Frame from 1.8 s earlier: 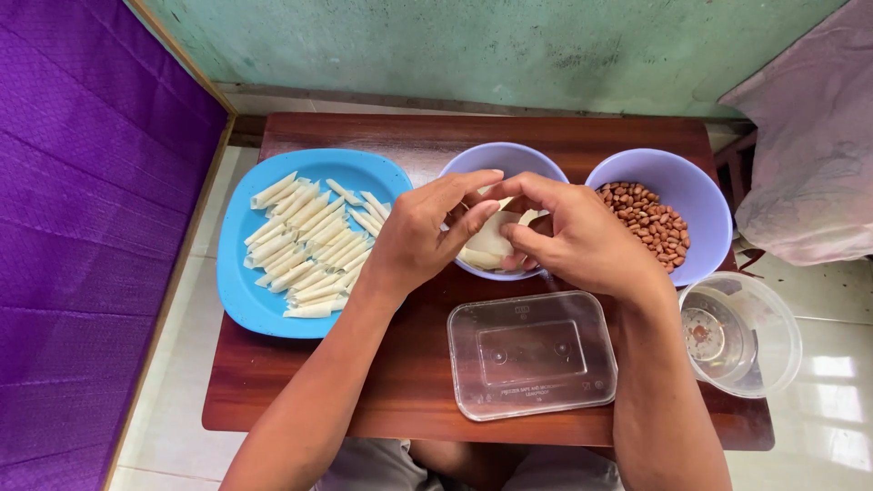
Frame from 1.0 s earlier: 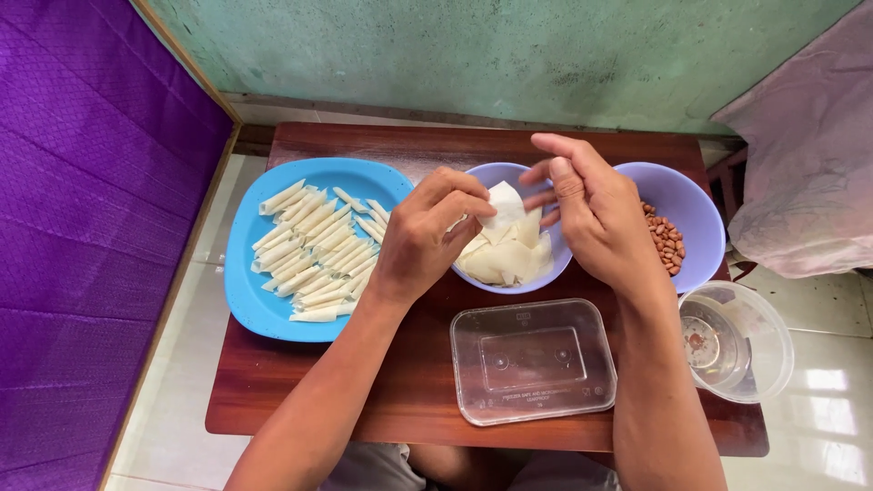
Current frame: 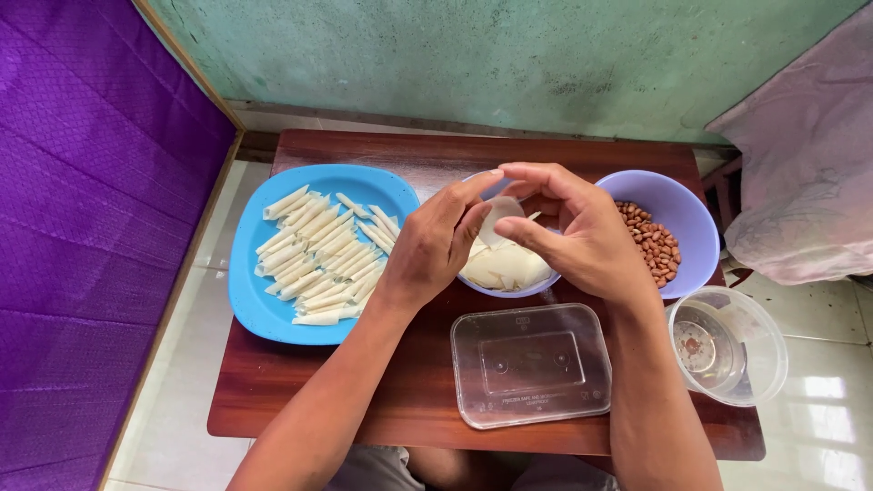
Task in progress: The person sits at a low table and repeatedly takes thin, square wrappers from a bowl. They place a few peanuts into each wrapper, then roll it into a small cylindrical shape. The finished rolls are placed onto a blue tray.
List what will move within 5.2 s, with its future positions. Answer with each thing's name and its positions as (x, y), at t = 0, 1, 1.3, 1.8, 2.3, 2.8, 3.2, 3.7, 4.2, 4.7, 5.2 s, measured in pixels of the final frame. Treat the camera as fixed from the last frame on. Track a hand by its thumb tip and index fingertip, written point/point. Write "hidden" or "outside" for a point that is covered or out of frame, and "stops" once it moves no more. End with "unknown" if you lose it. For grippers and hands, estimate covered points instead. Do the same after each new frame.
thin white square wrapper: (501, 218) (488, 214) (488, 214) (483, 224) (496, 230) (535, 320) (527, 356) (532, 367) stops
left hand: (491, 203)/(504, 162) (486, 210)/(487, 153) (477, 214)/(487, 161) (474, 210)/(474, 157) (483, 223)/(488, 169) (510, 321)/(529, 273) (512, 359)/(517, 343) (526, 356)/(534, 345) (598, 293)/(616, 284) (589, 249)/(612, 242) (594, 252)/(613, 243)
right hand: (500, 227)/(504, 169) (504, 181)/(504, 229) (507, 182)/(501, 215) (494, 191)/(495, 233) (511, 210)/(507, 255) (549, 325)/(545, 326) (540, 355)/(542, 347) (554, 373)/(552, 356) (601, 259)/(591, 225) (635, 261)/(627, 220) (654, 229)/(639, 213)

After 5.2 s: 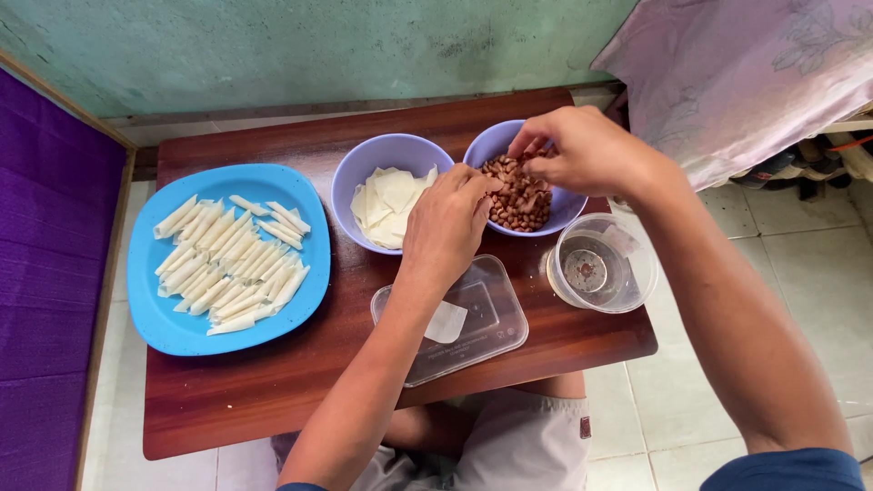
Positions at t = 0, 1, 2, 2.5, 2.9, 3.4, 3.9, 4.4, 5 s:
a few reddish-brown peanuts: (525, 161) (512, 206) hidden hidden hidden hidden hidden hidden hidden
left hand: (482, 204)/(497, 192) (483, 205)/(499, 184) (445, 353)/(443, 342) (442, 343)/(442, 338) (441, 342)/(441, 339) (438, 341)/(436, 340) (436, 343)/(434, 336) (434, 340)/(434, 337) (435, 336)/(435, 328)
right hand: (529, 170)/(517, 158) (523, 215)/(521, 211) (455, 340)/(453, 336) (451, 342)/(446, 338) (452, 339)/(447, 334) (451, 343)/(444, 339) (448, 334)/(443, 332) stops

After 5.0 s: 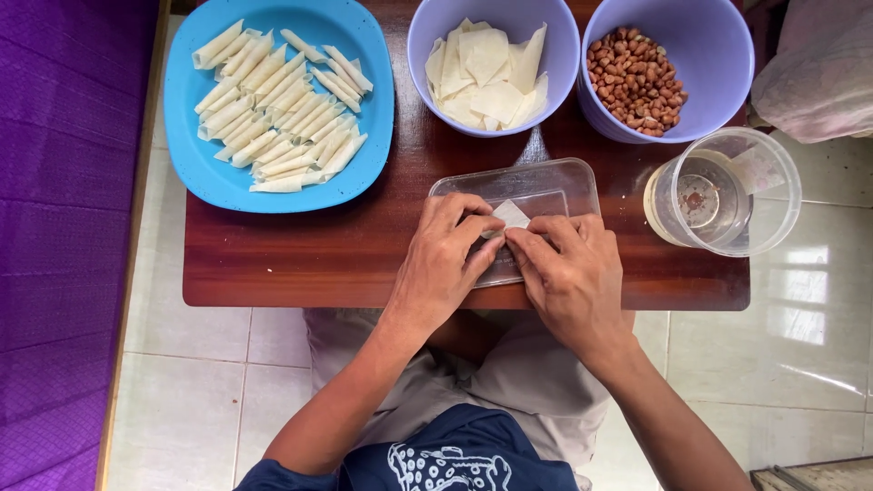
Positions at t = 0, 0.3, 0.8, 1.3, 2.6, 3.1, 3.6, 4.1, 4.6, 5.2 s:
thin white square wrapper: (509, 217) (508, 216) (506, 212) (507, 214) (502, 213) (488, 215) (520, 211) (517, 250) (513, 266) (499, 252)
left hand: (501, 239)/(502, 229) (500, 236)/(500, 230) (499, 234)/(502, 227) (500, 233)/(498, 223) (495, 225)/(490, 224) (467, 206)/(469, 191) (470, 221)/(477, 204) (527, 264)/(517, 240) (526, 279)/(530, 247) (497, 245)/(497, 227)
right hand: (513, 240)/(508, 233) (509, 236)/(509, 230) (508, 228)/(507, 227) (512, 230)/(505, 225) (518, 231)/(507, 220) (503, 216)/(494, 206) (530, 218)/(518, 216) (526, 258)/(502, 264) (508, 279)/(496, 279) (502, 258)/(495, 251)

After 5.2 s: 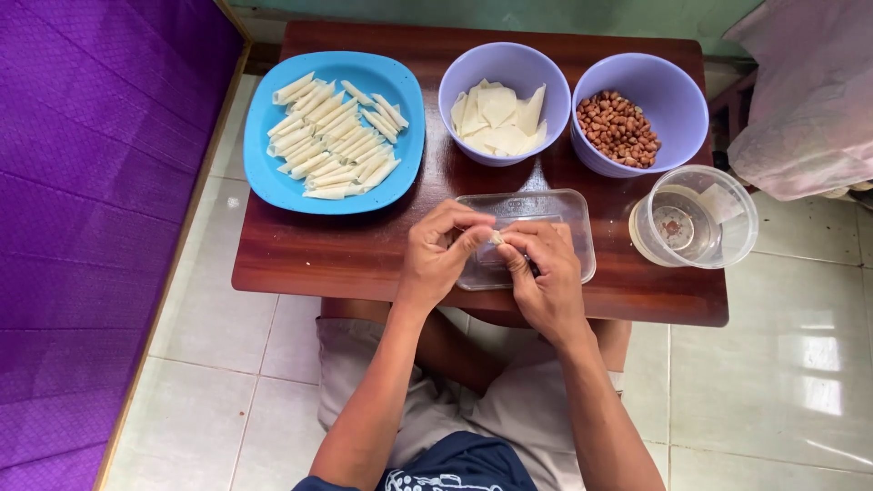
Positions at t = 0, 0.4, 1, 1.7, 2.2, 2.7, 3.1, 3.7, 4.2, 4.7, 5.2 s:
thin white square wrapper: (496, 239) (500, 235) (514, 231) (520, 230) (402, 225) (376, 227) (367, 223) (331, 199) (342, 72) (339, 87) (341, 81)
left hand: (495, 231)/(496, 219) (492, 229)/(493, 223) (505, 238)/(512, 237) (489, 234)/(497, 231) (414, 239)/(413, 212) (391, 235)/(387, 211) (384, 227)/(383, 215) (352, 213)/(349, 198) (304, 57)/(303, 41) (323, 74)/(321, 50) (320, 70)/(315, 43)
right hand: (499, 243)/(493, 240) (501, 242)/(497, 238) (510, 235)/(502, 230) (520, 230)/(507, 236) (408, 230)/(403, 257) (382, 226)/(379, 235) (379, 236)/(369, 225) (345, 213)/(336, 212) (362, 77)/(364, 77) (361, 77)/(359, 81) (355, 67)/(354, 70)

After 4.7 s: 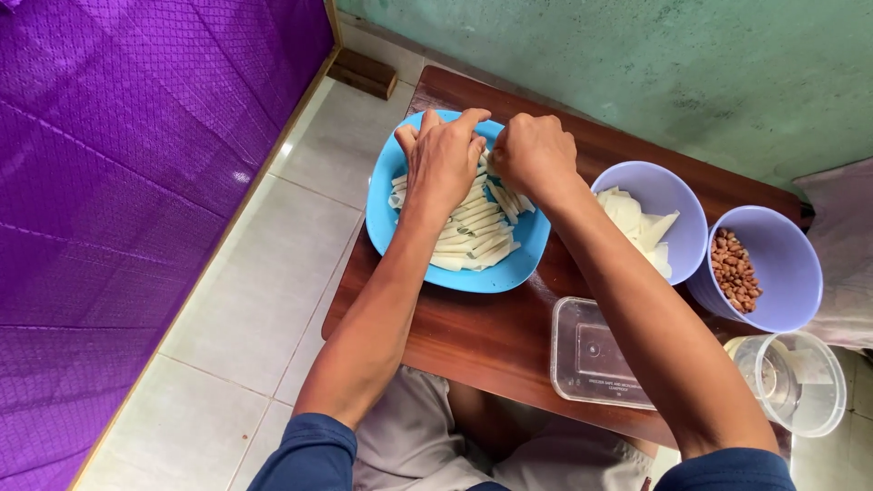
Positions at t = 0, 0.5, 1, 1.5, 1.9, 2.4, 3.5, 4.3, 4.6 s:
thin white square wrapper: hidden hidden hidden (670, 217) (692, 211) hidden (669, 206) (670, 212) (670, 214)
left hand: (478, 141)/(485, 119) (481, 138)/(487, 113) (595, 177)/(608, 162) (686, 197)/(676, 200) (687, 204)/(674, 208) (693, 175)/(673, 185) (675, 198)/(657, 197) (678, 174)/(704, 153) (684, 195)/(687, 192)
right hand: (511, 153)/(505, 155) (517, 147)/(512, 148) (648, 273)/(639, 246) (680, 222)/(681, 186) (705, 211)/(718, 174) (629, 243)/(622, 246) (702, 213)/(697, 171) (610, 215)/(607, 195) (680, 215)/(685, 190)

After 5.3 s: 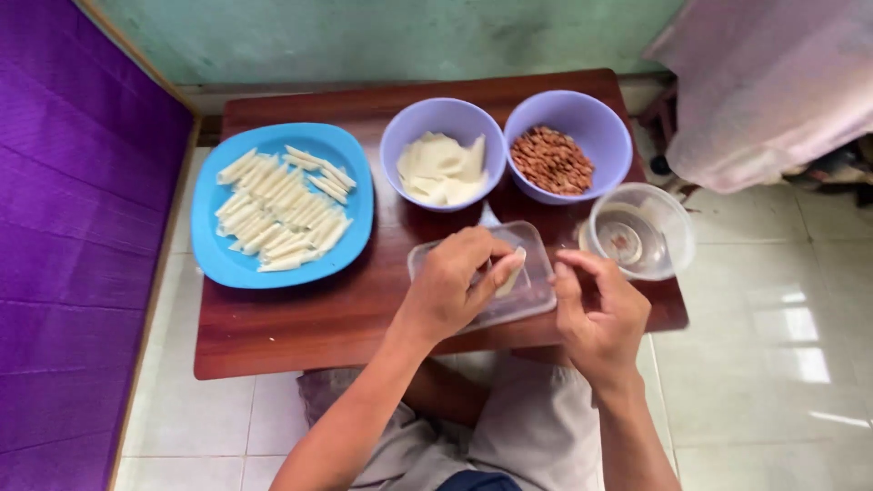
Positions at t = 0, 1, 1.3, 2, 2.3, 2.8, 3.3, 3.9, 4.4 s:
thin white square wrapper: (510, 274) (420, 309) (420, 305) (464, 196) (461, 116) (440, 96) (434, 123) (435, 89) (437, 113)
left hand: (517, 259)/(512, 260) (418, 296)/(410, 294) (419, 292)/(410, 289) (442, 161)/(452, 188) (478, 136)/(461, 104) (426, 95)/(427, 58) (416, 108)/(432, 139) (409, 100)/(420, 92) (424, 115)/(431, 112)
right hand: (559, 263)/(556, 255) (684, 281)/(674, 311) (693, 286)/(688, 306) (468, 202)/(467, 190) (464, 132)/(463, 129) (458, 73)/(440, 95) (450, 98)/(440, 126) (454, 100)/(447, 102) (442, 113)/(464, 69)

